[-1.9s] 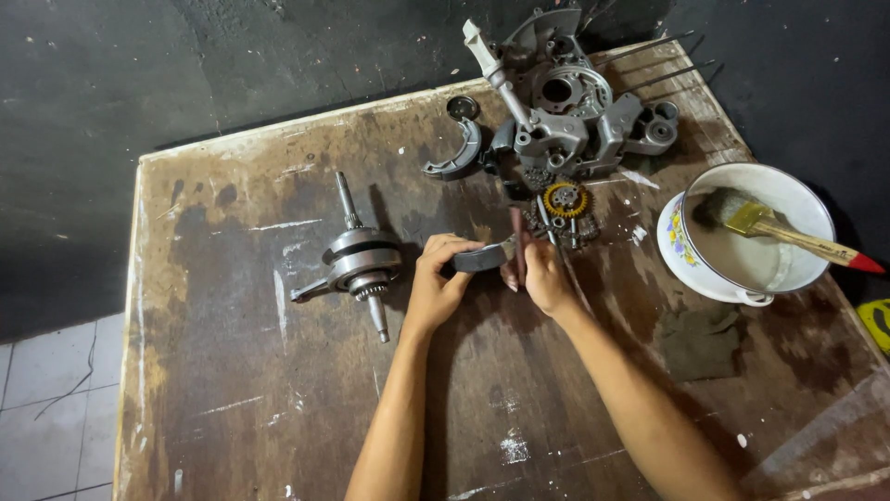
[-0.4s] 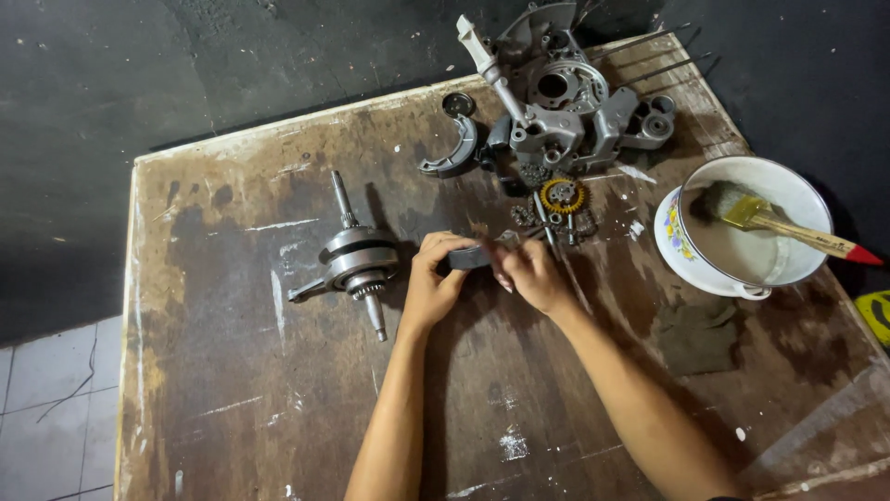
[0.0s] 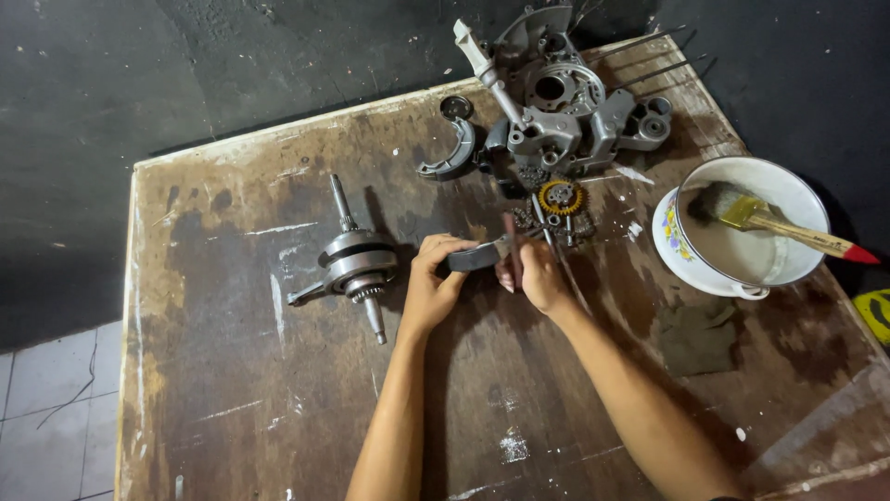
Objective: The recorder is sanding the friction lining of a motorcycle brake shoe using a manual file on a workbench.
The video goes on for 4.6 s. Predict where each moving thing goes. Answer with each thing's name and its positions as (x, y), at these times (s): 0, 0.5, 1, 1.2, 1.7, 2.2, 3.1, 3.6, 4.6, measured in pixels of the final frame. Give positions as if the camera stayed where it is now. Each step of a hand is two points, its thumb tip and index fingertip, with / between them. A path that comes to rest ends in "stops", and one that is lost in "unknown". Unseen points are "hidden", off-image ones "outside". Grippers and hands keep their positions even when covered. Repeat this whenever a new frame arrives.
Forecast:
folded reddish-brown sandpaper: (512, 250) (495, 259) (514, 250) (491, 263) (512, 252) (497, 259) (509, 252) stops
right hand: (520, 247)/(505, 264) (516, 245)/(495, 258) (526, 241)/(508, 264) (508, 263)/(499, 270) (521, 240)/(502, 263) (506, 256)/(499, 266) (523, 239)/(503, 260) stops

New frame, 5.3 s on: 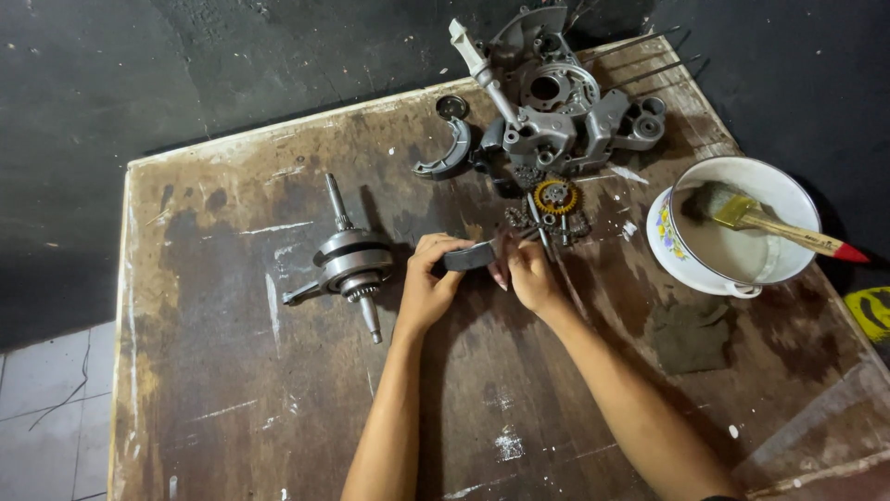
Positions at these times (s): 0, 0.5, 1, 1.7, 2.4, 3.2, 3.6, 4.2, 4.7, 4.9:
right hand: (514, 238)/(501, 269) (507, 241)/(490, 246) (501, 247)/(505, 233) (498, 251)/(490, 252) (512, 240)/(505, 260) (511, 239)/(503, 257) (507, 239)/(505, 261) (506, 242)/(502, 263) (516, 233)/(503, 263) (511, 247)/(503, 266)

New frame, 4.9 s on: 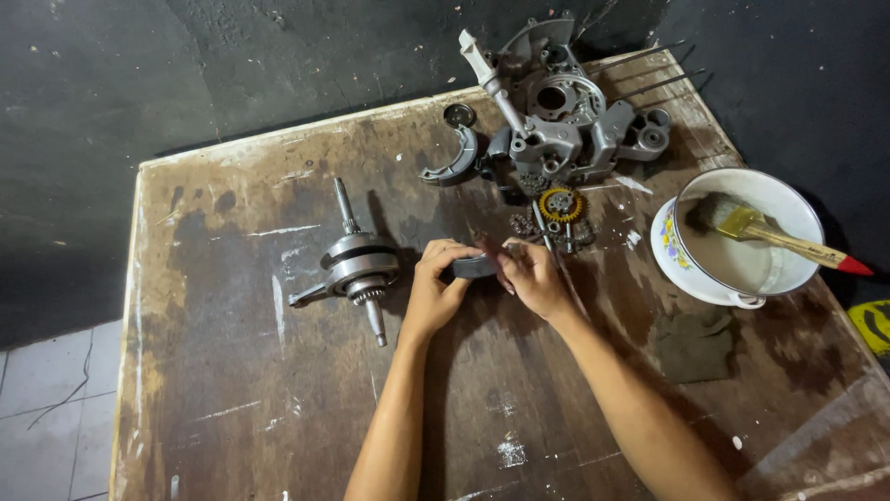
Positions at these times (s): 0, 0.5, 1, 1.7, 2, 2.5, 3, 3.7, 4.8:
folded reddish-brown sandpaper: (495, 262) (518, 245) (520, 244) (516, 246) (511, 249) (517, 247) (521, 243) (511, 248) (505, 259)
right hand: (516, 253)/(507, 272) (526, 238)/(513, 270) (530, 235)/(513, 260) (523, 240)/(511, 271) (517, 247)/(506, 268) (527, 238)/(510, 264) (530, 234)/(506, 261) (520, 242)/(507, 268) (522, 245)/(508, 267)

